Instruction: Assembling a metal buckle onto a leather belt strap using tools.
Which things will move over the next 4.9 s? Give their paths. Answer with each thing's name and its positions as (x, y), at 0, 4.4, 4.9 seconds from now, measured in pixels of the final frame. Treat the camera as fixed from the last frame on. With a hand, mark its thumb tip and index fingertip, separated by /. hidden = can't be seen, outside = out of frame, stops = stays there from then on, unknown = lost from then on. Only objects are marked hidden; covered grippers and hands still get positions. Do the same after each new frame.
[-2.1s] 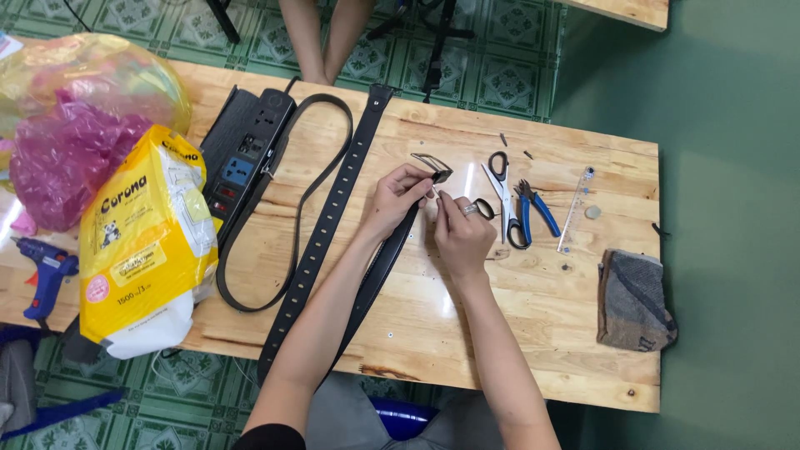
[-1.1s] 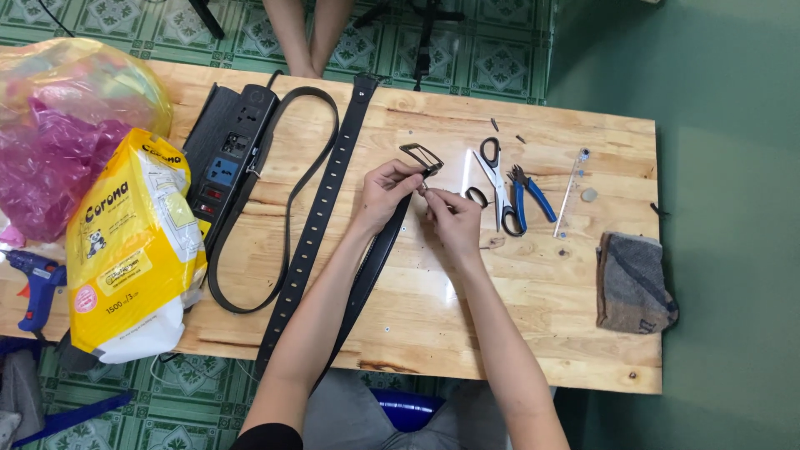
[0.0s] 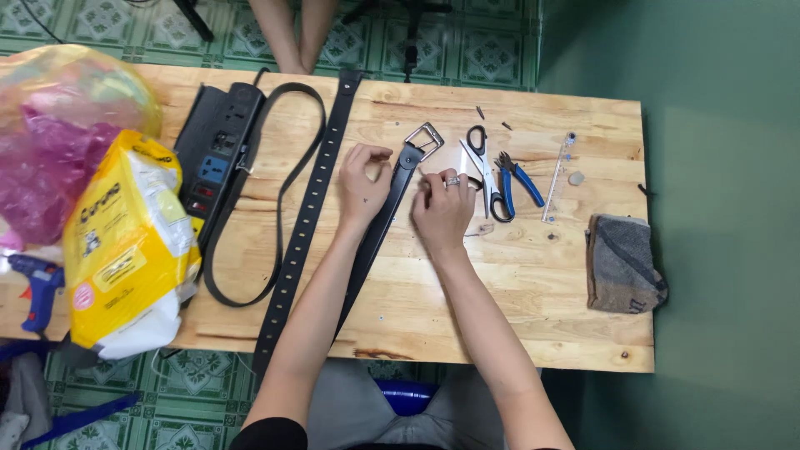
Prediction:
green-handled screwdriver: (425, 184) (448, 194) (448, 194)
right hand: (425, 191)/(425, 186) (539, 363)/(559, 364) (497, 274)/(507, 284)

